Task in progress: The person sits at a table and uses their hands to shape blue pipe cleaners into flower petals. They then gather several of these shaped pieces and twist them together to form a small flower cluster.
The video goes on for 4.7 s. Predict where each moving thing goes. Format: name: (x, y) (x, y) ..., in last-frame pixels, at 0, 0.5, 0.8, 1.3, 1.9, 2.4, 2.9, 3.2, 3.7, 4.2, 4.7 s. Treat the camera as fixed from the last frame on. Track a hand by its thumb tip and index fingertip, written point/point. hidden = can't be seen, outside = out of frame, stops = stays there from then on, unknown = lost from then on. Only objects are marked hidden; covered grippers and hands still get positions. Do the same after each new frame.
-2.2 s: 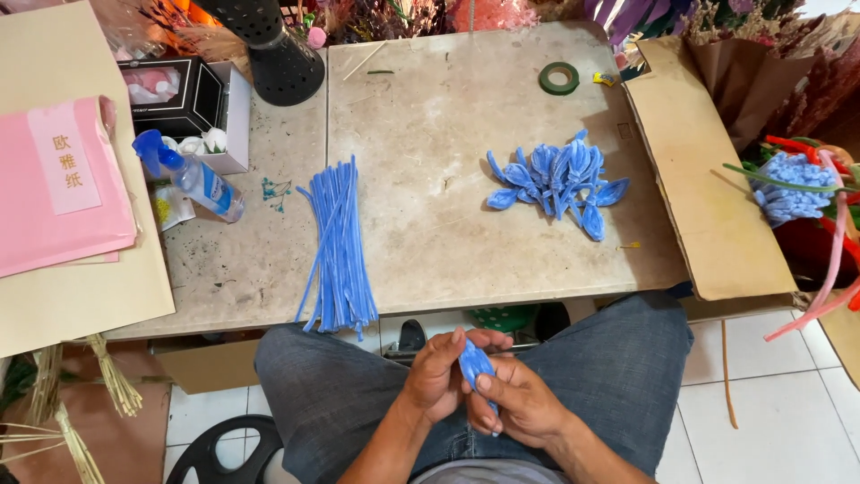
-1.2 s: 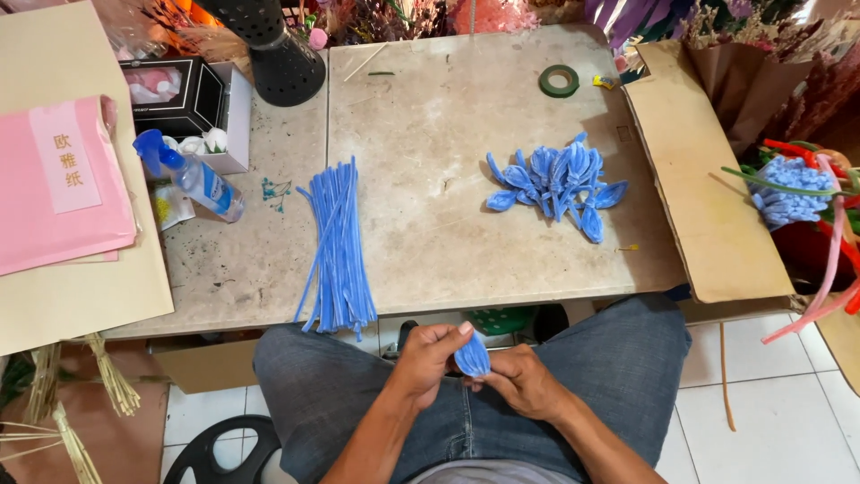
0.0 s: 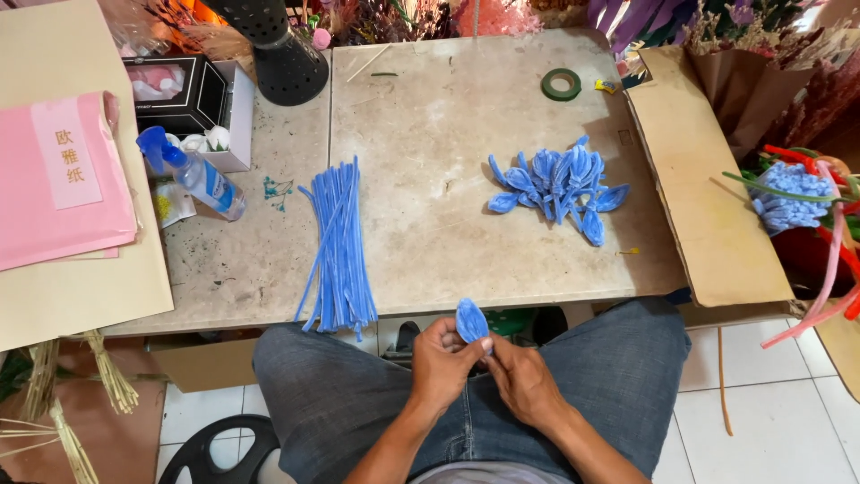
blue pipe cleaner petal: (472, 323) (469, 324) (470, 335) (478, 323) (471, 341) (477, 316) (574, 197) (571, 182) hidden hidden hidden
left hand: (489, 340)/(477, 331) (488, 341)/(475, 334) (472, 324)/(473, 332) (484, 327)/(487, 325) (453, 306)/(479, 317) (487, 336)/(497, 329) (468, 342)/(472, 333) (466, 344)/(469, 334) (374, 268)/(373, 273) (354, 242)/(340, 245) (318, 221)/(312, 232)
right hand: (486, 355)/(480, 352) (475, 360)/(472, 340) (485, 355)/(482, 352) (489, 349)/(485, 346) (476, 365)/(470, 376) (481, 357)/(476, 364) (574, 238)/(559, 246) (580, 213)/(581, 218) (567, 279)/(561, 279) stops

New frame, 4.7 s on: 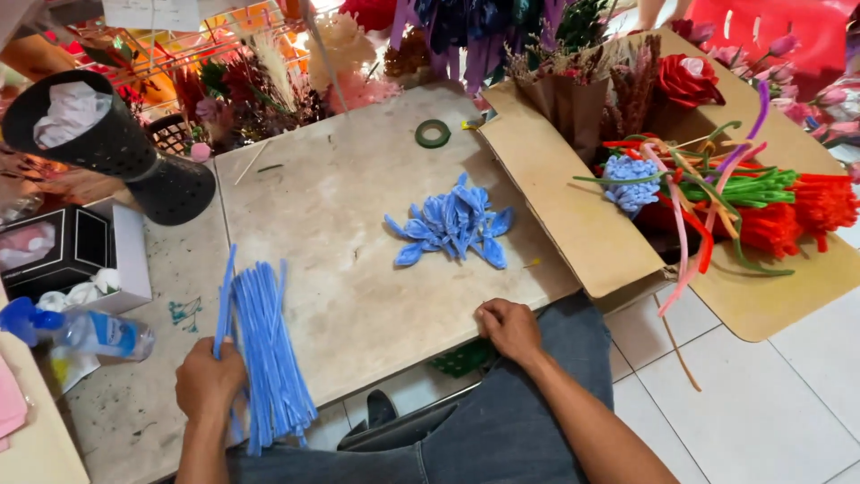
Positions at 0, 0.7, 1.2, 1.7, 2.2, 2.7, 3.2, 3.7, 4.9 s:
blue pipe cleaner: (224, 302) (240, 338) (339, 371) (351, 365) (401, 391) (408, 380) (386, 391) (392, 392) (397, 382)
blue pipe cleaner: (226, 296) (251, 338) (348, 365) (355, 364) (404, 392) (412, 376) (391, 389) (394, 391) (400, 384)
left hand: (224, 338)/(224, 349) (267, 348)/(264, 334) (357, 374)/(367, 361) (364, 375)/(377, 362) (394, 433)/(406, 448) (402, 410)/(405, 402) (380, 399)/(384, 394) (387, 396)/(385, 398) (413, 399)/(410, 428)
right hand: (483, 312)/(477, 315) (458, 341)/(454, 334) (388, 438)/(390, 432) (387, 459)/(390, 442) (400, 373)/(395, 384) (401, 383)/(396, 390) (408, 397)/(403, 373) (395, 391)/(407, 391) (396, 363)/(391, 367)

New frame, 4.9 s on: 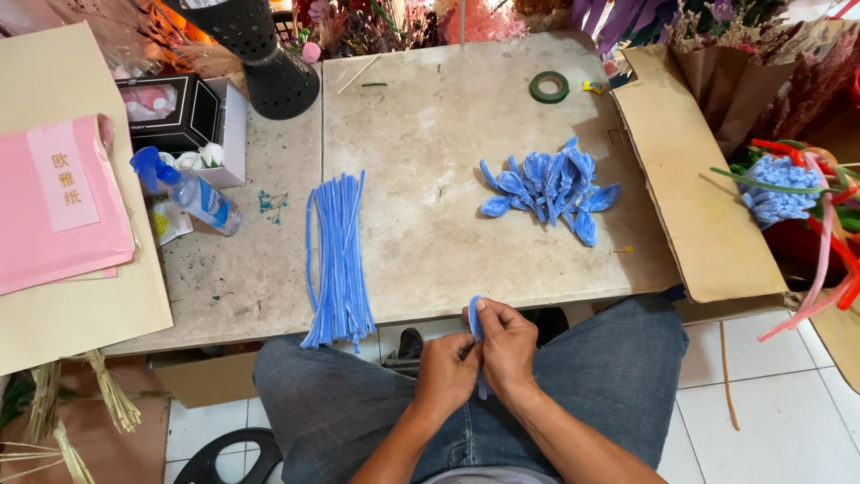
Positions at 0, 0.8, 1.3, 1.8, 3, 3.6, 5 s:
blue pipe cleaner: (474, 320) (466, 334) (465, 339) (470, 339) (483, 345) (480, 347) (460, 360)
blue pipe cleaner: (477, 323) (470, 335) (469, 339) (474, 342) (490, 345) (486, 352) (497, 343)
left hand: (484, 341)/(476, 366) (460, 328)/(467, 331) (459, 331)/(456, 332) (454, 319)/(456, 318) (453, 315)/(455, 317) (463, 315)/(460, 313) (471, 316)/(463, 304)
right hand: (479, 302)/(472, 305) (470, 339)/(472, 363) (474, 332)/(467, 340) (457, 348)/(453, 299) (478, 320)/(467, 312) (467, 336)/(464, 321) (466, 340)/(475, 352)

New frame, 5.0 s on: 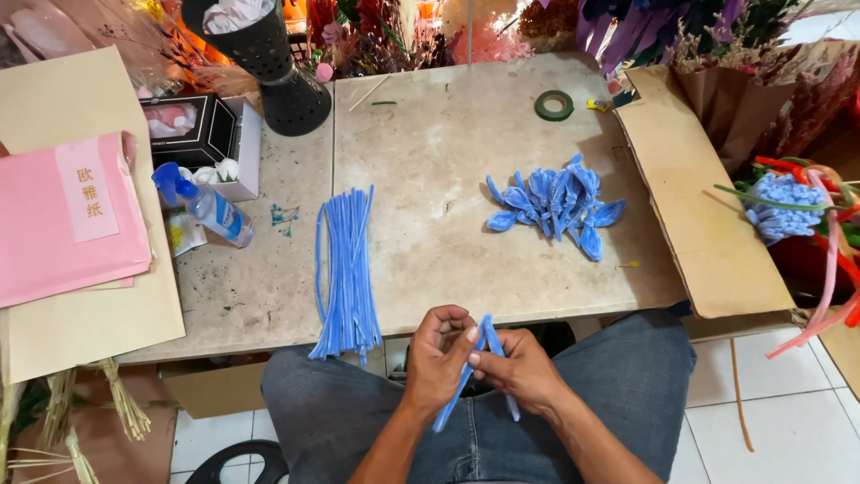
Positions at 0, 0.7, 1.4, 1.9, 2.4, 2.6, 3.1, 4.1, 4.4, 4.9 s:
blue pipe cleaner: (464, 374) (476, 362) (476, 337) (475, 354) (476, 337) (477, 340) (481, 344) (477, 355) stops
blue pipe cleaner: (500, 356) (511, 351) (506, 347) (560, 352) (509, 328) (511, 335) (514, 337) (500, 349) (513, 343) (511, 342)
left hand: (475, 329)/(466, 317) (473, 360)/(473, 356) (461, 347)/(466, 343) (467, 348)/(469, 356) (470, 350)/(475, 350) (478, 352)/(481, 341) (486, 364)/(489, 353) (472, 347)/(470, 357) (471, 360)/(466, 360) (479, 355)/(471, 360)
right hand: (470, 353)/(479, 366) (484, 337)/(474, 336) (503, 346)/(498, 321) (493, 360)/(485, 345) (484, 331)/(487, 343) (483, 325)/(484, 337) (486, 325)/(488, 337) (472, 365)/(478, 375) (484, 351)/(486, 361) (476, 354)/(481, 356)

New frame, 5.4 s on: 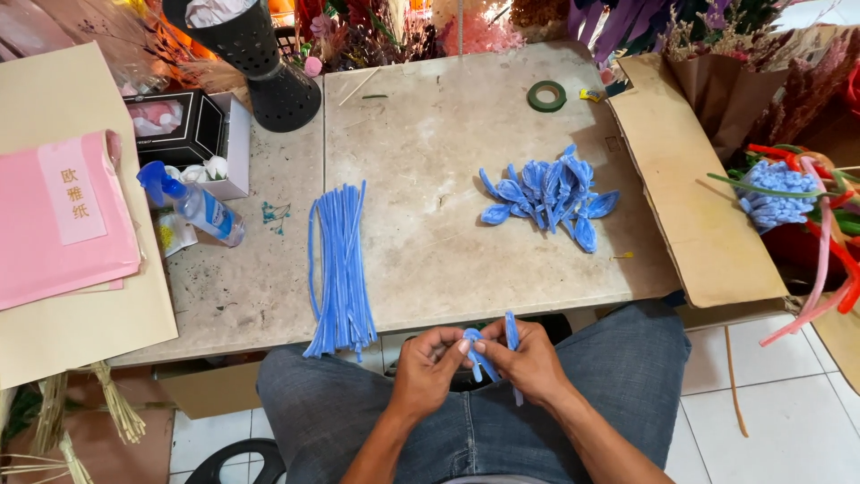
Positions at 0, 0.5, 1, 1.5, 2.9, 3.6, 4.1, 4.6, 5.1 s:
blue pipe cleaner: (473, 344) (465, 337) (467, 340) (475, 342) (473, 388) (436, 389) (465, 411) (446, 400) (434, 410)
blue pipe cleaner: (513, 343) (499, 340) (532, 348) (567, 357) (497, 378) (496, 352) (487, 330) (475, 330) (470, 352)
left hand: (467, 343)/(469, 340) (457, 333)/(457, 333) (465, 339)/(463, 339) (464, 337)/(468, 336) (475, 377)/(473, 383) (441, 350)/(444, 343) (483, 349)/(492, 340) (470, 349)/(475, 346) (470, 356)/(471, 354)
right hand: (473, 341)/(481, 349) (465, 341)/(468, 344) (475, 348)/(471, 360) (477, 355)/(479, 313) (467, 390)/(485, 415) (485, 310)/(463, 317) (476, 321)/(454, 314) (490, 336)/(486, 329) (481, 356)/(475, 345)

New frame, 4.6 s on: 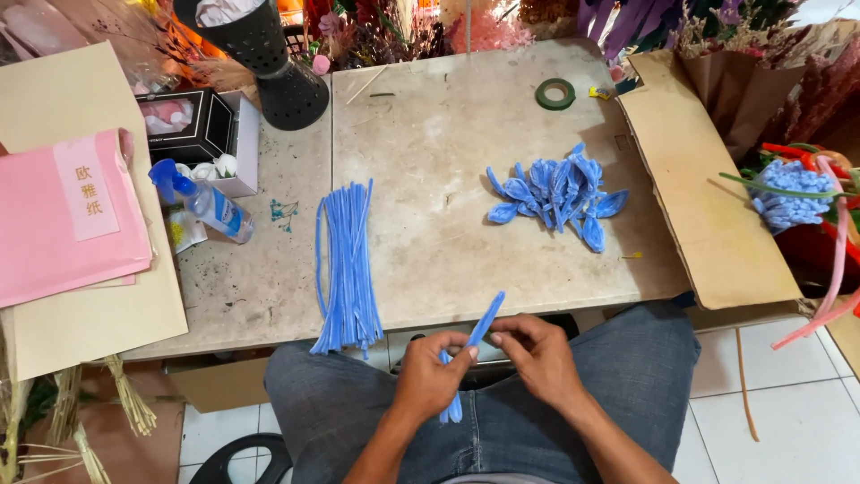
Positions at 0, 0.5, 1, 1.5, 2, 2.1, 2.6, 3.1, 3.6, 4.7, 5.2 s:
blue pipe cleaner: (450, 399) (438, 410) (432, 411) (446, 403) (472, 408) (473, 408) (468, 410) (465, 414) (457, 397) (462, 400) (457, 406)
blue pipe cleaner: (480, 329) (474, 352) (475, 356) (481, 340) (484, 339) (483, 339) (485, 341) (481, 336) (484, 354) (475, 360) (473, 370)
left hand: (474, 348)/(479, 345) (475, 356)/(475, 354) (467, 359)/(467, 359) (471, 355)/(473, 361) (486, 357)/(494, 353) (486, 355)/(497, 351) (482, 357)/(490, 364) (487, 363)/(478, 382) (475, 346)/(477, 349) (468, 345)/(466, 366) (474, 355)/(476, 365)
right hand: (495, 336)/(490, 329) (486, 356)/(479, 345) (483, 360)/(478, 345) (488, 336)/(491, 343) (487, 324)/(489, 329) (485, 324)/(487, 329) (487, 326)/(495, 335) (479, 337)/(490, 361) (480, 356)/(493, 374) (483, 355)/(495, 366) (472, 365)/(477, 387)

